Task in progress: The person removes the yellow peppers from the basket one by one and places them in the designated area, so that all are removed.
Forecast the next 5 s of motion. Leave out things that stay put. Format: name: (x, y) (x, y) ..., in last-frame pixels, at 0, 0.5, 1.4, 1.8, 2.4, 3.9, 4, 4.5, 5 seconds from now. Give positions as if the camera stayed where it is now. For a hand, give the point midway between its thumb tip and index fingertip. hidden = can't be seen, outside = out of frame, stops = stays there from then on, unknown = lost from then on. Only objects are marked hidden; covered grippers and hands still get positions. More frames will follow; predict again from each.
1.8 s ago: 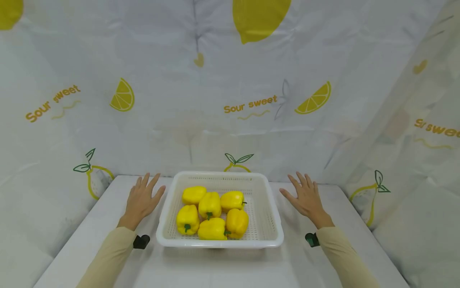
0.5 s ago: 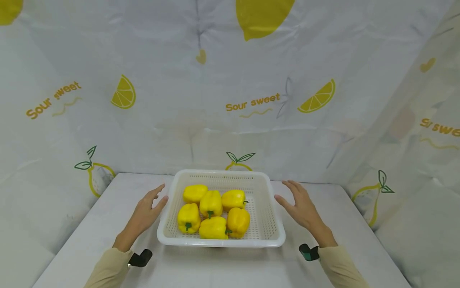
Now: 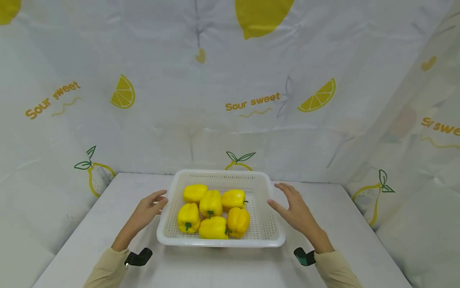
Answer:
yellow bell pepper: (239, 222) (239, 222) (239, 222) (238, 222) (240, 223) (241, 224) (241, 223) (240, 220) (251, 210)
right hand: (278, 194) (268, 200) (248, 212) (241, 218) (243, 224) (244, 224) (244, 224) (244, 219) (254, 211)

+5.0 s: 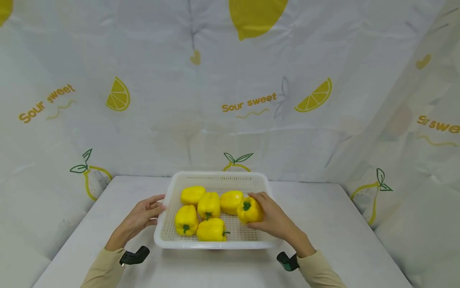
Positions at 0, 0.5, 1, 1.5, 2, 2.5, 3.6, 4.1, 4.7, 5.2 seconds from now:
yellow bell pepper: (249, 211) (261, 203) (271, 196) (278, 193) (284, 191) (286, 191) (285, 198) stops
right hand: (252, 212) (264, 204) (276, 197) unknown

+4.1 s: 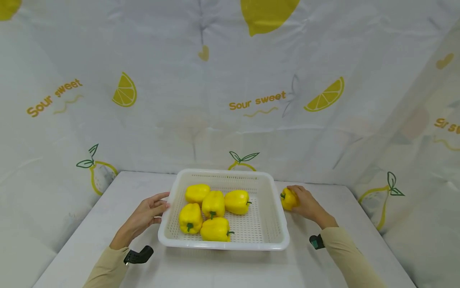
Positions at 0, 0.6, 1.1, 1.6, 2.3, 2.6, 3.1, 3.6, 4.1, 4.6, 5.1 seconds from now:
right hand: (295, 200) (296, 199) (297, 196) (294, 192) (282, 188) (274, 188) (262, 190) (252, 190) (241, 193) (231, 200) (224, 204)

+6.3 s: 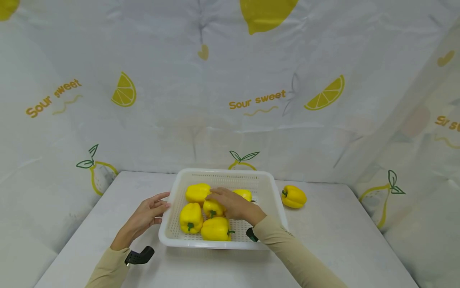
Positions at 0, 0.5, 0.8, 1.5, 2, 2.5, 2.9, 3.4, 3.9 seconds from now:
yellow bell pepper: (214, 206) (216, 207) (218, 205) (221, 200) (226, 194) (237, 191) (245, 188) (260, 189) (270, 191)
right hand: (220, 207) (221, 209) (222, 207) (221, 201) (228, 194) (237, 190) (246, 188) (260, 189) (271, 191)

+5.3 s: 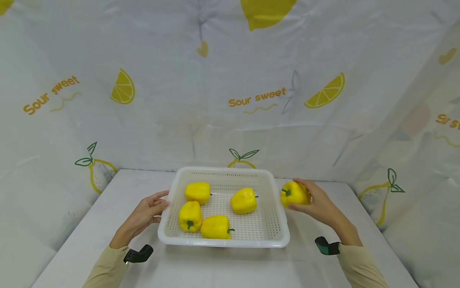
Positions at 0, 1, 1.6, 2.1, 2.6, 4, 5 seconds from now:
yellow bell pepper: (295, 195) (298, 209) (297, 211) stops
right hand: (298, 194) (299, 208) (297, 212) (297, 212) (297, 212) (295, 200) (280, 195)

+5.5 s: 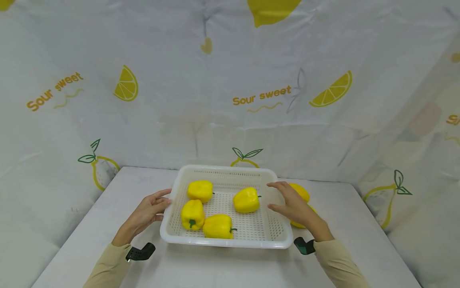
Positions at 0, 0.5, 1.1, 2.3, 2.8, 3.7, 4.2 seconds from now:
yellow bell pepper: (247, 200) (247, 200) (247, 200) (246, 203) (248, 205) (252, 207) (253, 206)
right hand: (274, 196) (264, 198) (259, 201) (256, 204) (257, 205) stops

